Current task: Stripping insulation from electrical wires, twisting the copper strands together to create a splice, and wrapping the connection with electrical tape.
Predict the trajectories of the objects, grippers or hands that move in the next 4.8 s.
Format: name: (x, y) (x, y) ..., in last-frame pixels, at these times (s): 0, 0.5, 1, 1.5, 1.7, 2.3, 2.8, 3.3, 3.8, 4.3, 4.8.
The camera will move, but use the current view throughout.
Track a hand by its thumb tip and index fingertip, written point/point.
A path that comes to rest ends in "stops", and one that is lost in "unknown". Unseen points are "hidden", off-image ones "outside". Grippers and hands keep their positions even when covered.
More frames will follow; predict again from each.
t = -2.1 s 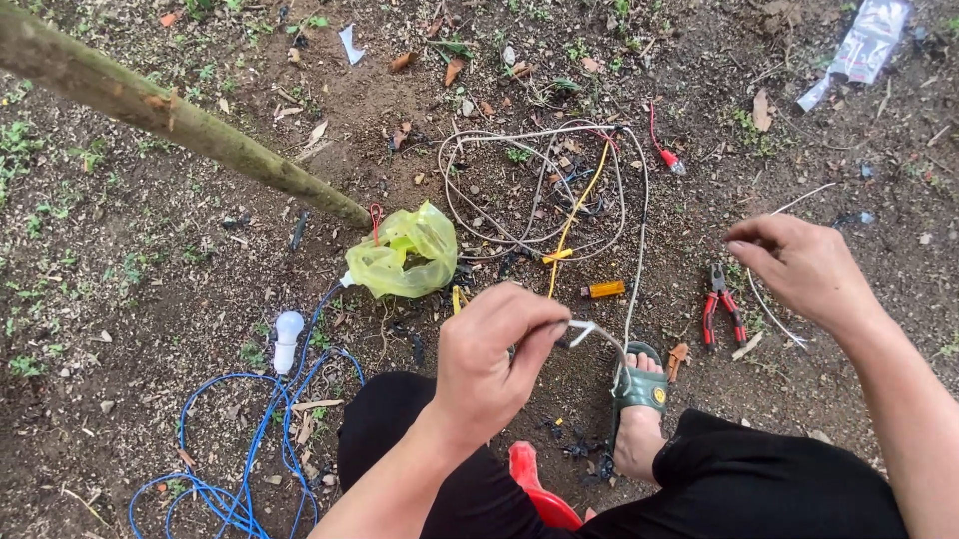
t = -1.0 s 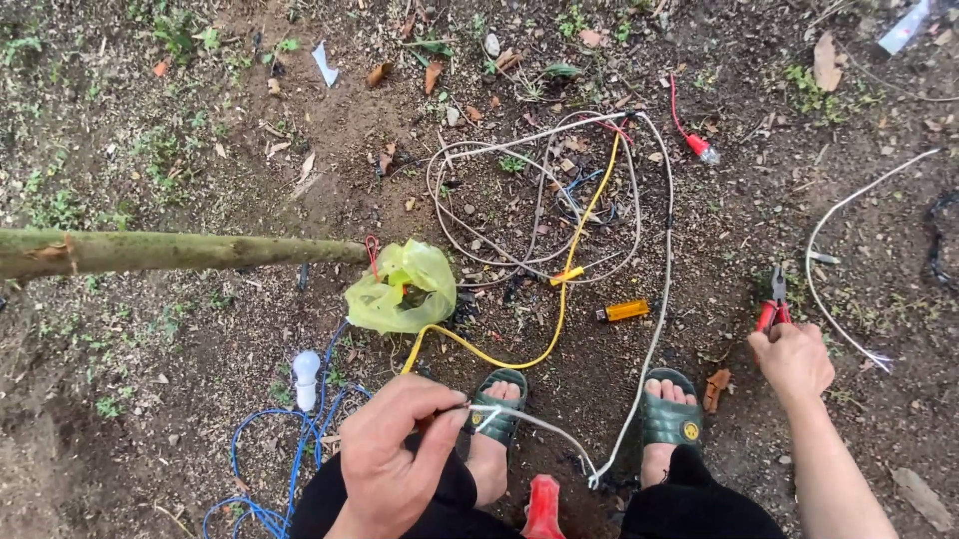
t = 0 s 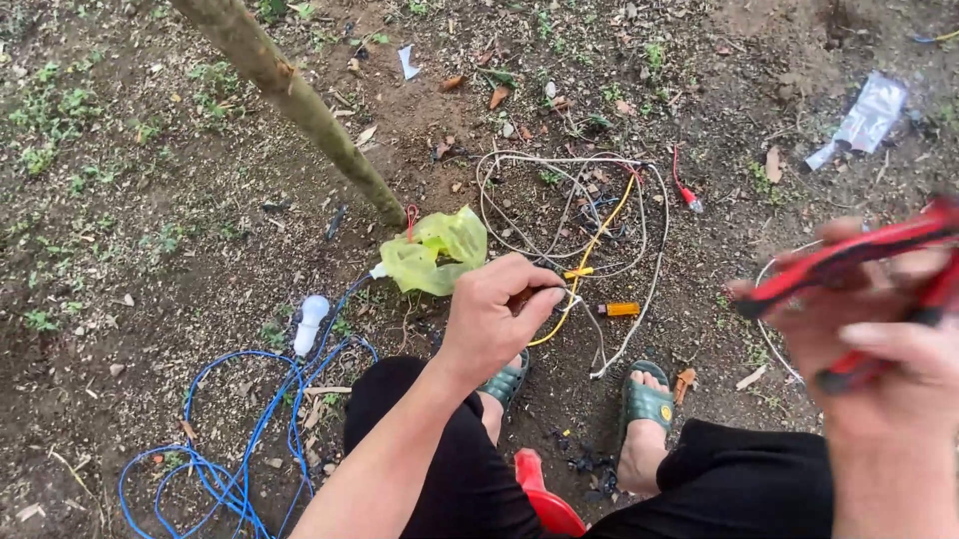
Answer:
red and black pliers: (899, 247) (781, 269) (673, 327) (655, 347) (651, 349) (644, 377) (663, 342) (662, 344) (660, 354) (655, 365) (650, 399)
yellow cable: (586, 255) (597, 246) (598, 247) (599, 252) (600, 250) (597, 252) (595, 251) (597, 249) (598, 248) (592, 265) (587, 278)
left hand: (559, 290)/(562, 290) (574, 301)/(577, 294) (590, 315)/(591, 317) (587, 331)/(586, 331) (581, 334)/(582, 335) (587, 335)/(583, 335) (577, 316)/(576, 320) (590, 315)/(591, 317) (596, 329)/(592, 334) (594, 349)/(586, 349) (597, 389)/(588, 384)
right hand: (849, 345)/(893, 268) (732, 378)/(727, 293) (690, 342)/(699, 332) (699, 342)/(697, 350) (702, 344)/(697, 358) (677, 409)/(650, 409) (675, 364)/(678, 359) (673, 357)/(686, 358) (676, 360)/(688, 361) (695, 362)/(685, 366) (670, 409)/(653, 398)

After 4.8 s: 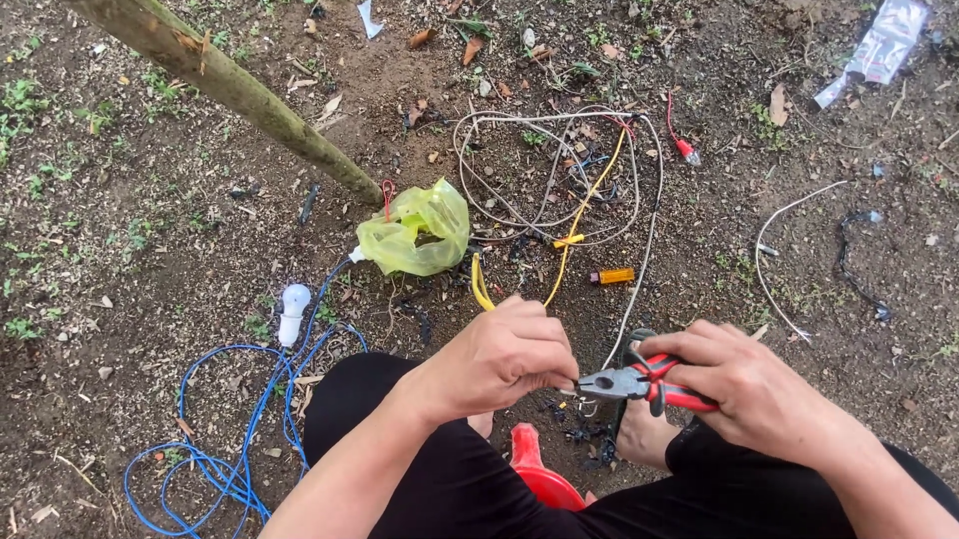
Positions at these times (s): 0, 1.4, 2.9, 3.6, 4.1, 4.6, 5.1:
red and black pliers: (641, 383) (659, 320) (652, 310) (646, 314) (644, 314) (643, 323) (639, 331)
yellow cable: (563, 265) (569, 239) (572, 239) (578, 237) stops
left hand: (578, 388)/(568, 382) (580, 306)/(592, 293) (569, 292)/(572, 282) (572, 293)/(578, 288) (570, 298)/(576, 295) (574, 312)/(575, 309) (571, 328)/(570, 323)
right hand: (661, 397)/(644, 384) (683, 333)/(695, 326) (694, 308)/(683, 290) (687, 315)/(675, 294) (695, 317)/(674, 293) (687, 330)/(672, 302) (686, 393)/(681, 329)

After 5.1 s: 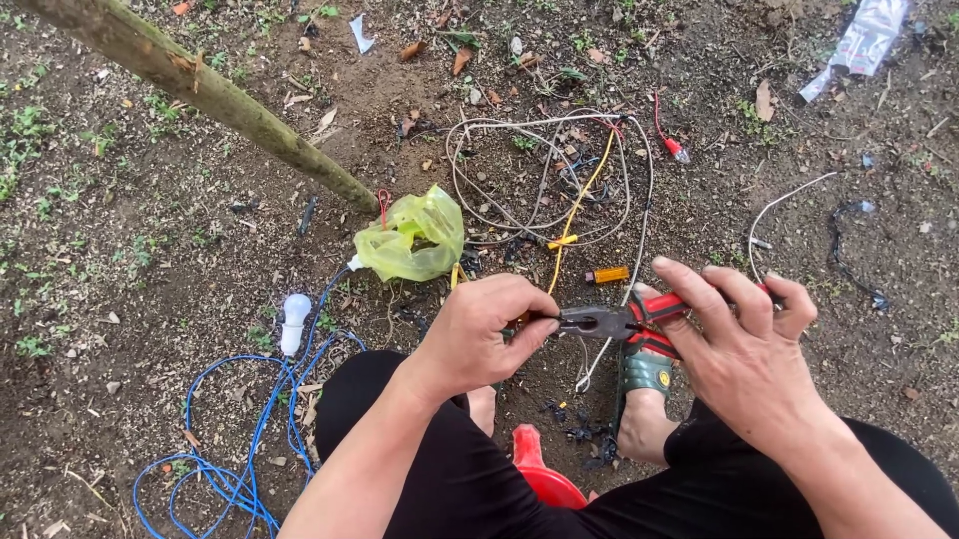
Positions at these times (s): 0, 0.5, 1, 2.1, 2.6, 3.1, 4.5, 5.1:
red and black pliers: (625, 323) (623, 330) (629, 322) (867, 262) (824, 271) (714, 320) (699, 289) (699, 289)
yellow cable: (563, 237) (561, 254) (561, 253) (556, 308) (539, 329) (567, 246) (520, 269) (525, 257)
long grey-white cable: (647, 213) (648, 213) (647, 215) (648, 256) (628, 238) (641, 166) (610, 173) (619, 173)
yellow-green plastic bag: (411, 237) (411, 237) (411, 237) (411, 237) (411, 237) (411, 237) (412, 256) (413, 258)
left hand: (556, 321)/(554, 317) (550, 327)/(551, 327) (551, 313)/(558, 306) (514, 298)/(511, 302) (440, 273)/(440, 279) (512, 227)/(498, 200) (431, 294)/(436, 275) (443, 283)/(442, 284)
right hand: (673, 382)/(665, 319) (687, 350)/(657, 324) (680, 337)/(672, 329) (781, 292)/(813, 231) (786, 307)/(800, 310) (696, 337)/(714, 311) (570, 268)/(559, 283) (581, 259)/(565, 268)

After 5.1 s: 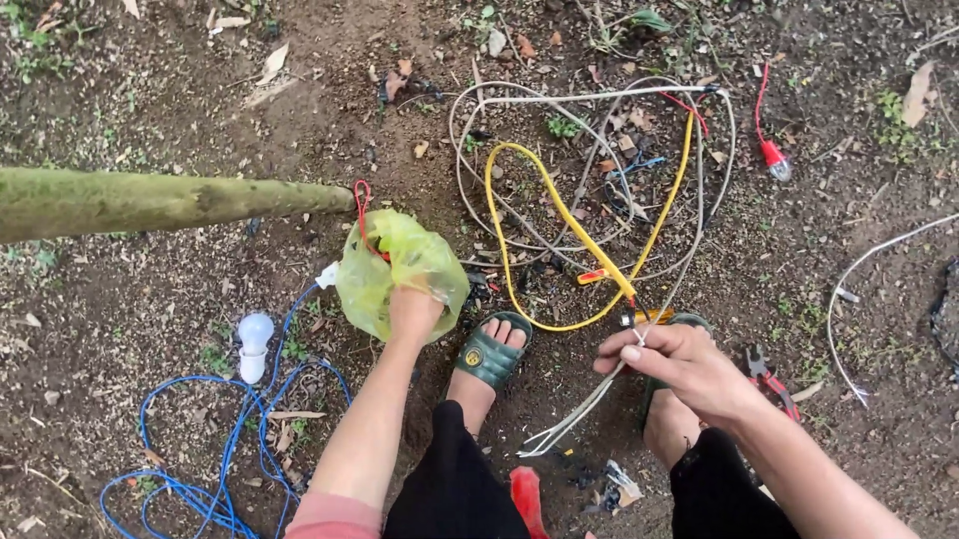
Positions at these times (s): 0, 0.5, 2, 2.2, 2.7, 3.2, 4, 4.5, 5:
yellow cable: (547, 328) (548, 325) (540, 325) (545, 323) (541, 320) (530, 308) (512, 288) (527, 314) (531, 294)
long grey-white cable: (700, 232) (703, 236) (693, 238) (699, 231) (702, 233) (702, 230) (700, 225) (695, 228) (795, 204)
black electrical tape roll: hidden (353, 281) (377, 280) stops
left hand: (435, 293)/(434, 292) (343, 290)/(324, 276) (411, 355)/(414, 363) (423, 351)/(421, 354) (470, 340)/(478, 315) (453, 346)/(456, 331) (618, 373)/(636, 334) (552, 346)/(564, 335) (554, 333)/(576, 322)
right hand: (625, 351)/(599, 351) (653, 345)/(626, 345) (649, 364)/(625, 358) (638, 377)/(611, 368) (585, 399)/(564, 395) unknown

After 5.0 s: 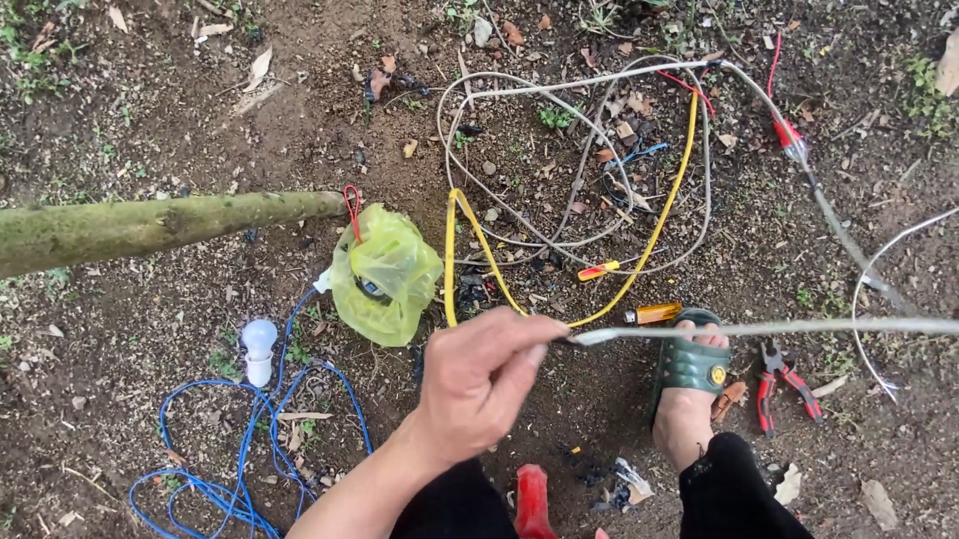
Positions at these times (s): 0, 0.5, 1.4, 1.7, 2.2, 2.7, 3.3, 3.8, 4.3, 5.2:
yellow cable: (517, 307) (507, 293) (544, 321) (540, 320) (532, 321) (535, 323) (537, 321) (538, 322) (565, 316) (513, 285)
long grey-white cable: (817, 192) (842, 197) (861, 193) (856, 189) (854, 191) (850, 183) (853, 180) (858, 185) (862, 181) (868, 195)
black electrical tape roll: (370, 286) (370, 286) (370, 286) (370, 286) (370, 286) (370, 286) (374, 273) (375, 276) (560, 263) (639, 306)
left hand: (542, 347)/(565, 336) (535, 330)/(547, 333) (566, 370)/(575, 369) (371, 276)/(367, 261) (423, 312)/(416, 301) (361, 292)/(362, 277) (393, 297)/(391, 279) (386, 291)/(380, 289) (508, 269)/(524, 271) (636, 353)/(624, 324)
right hand: (682, 337)/(711, 329) (798, 423)/(797, 298) (597, 378)/(599, 380) (607, 370)/(602, 367) (609, 373)/(606, 351) (621, 380)/(621, 353) (619, 384)/(618, 359) (640, 370)/(644, 337) (645, 331)/(642, 287) (665, 332)/(663, 316)

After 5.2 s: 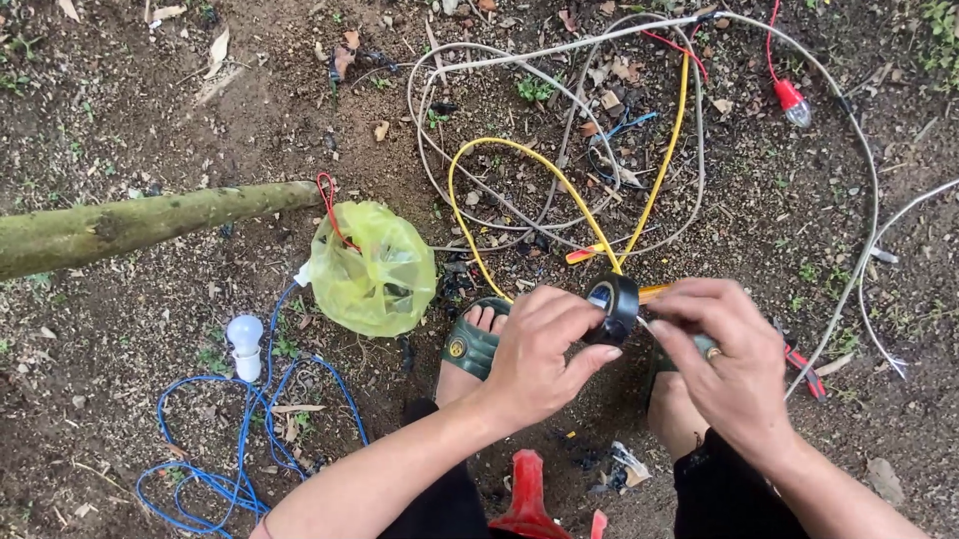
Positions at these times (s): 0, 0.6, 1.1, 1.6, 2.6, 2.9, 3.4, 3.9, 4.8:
yellow cable: (491, 281) (488, 281) (486, 279) (490, 280) (496, 291) (497, 291) (525, 301) (528, 303) (514, 296)
black electrical tape roll: (611, 310) (599, 323) (600, 311) (597, 307) (654, 355) (643, 374) (650, 341) (630, 338) (631, 324)
left hand: (620, 353)/(609, 319) (610, 364)/(600, 341) (612, 342)/(597, 325) (609, 338)/(596, 320) (626, 301)/(643, 302) (644, 307)/(645, 306) (632, 367)/(640, 359) (628, 374)/(627, 362) (617, 341)/(621, 344)
right hand: (653, 326)/(650, 310) (635, 346)/(633, 339) (648, 335)/(644, 335) (640, 323)/(647, 323) (683, 400)/(695, 394) (645, 415)/(658, 417) (655, 382)/(662, 372) (643, 374)/(653, 336) (641, 368)/(645, 356)

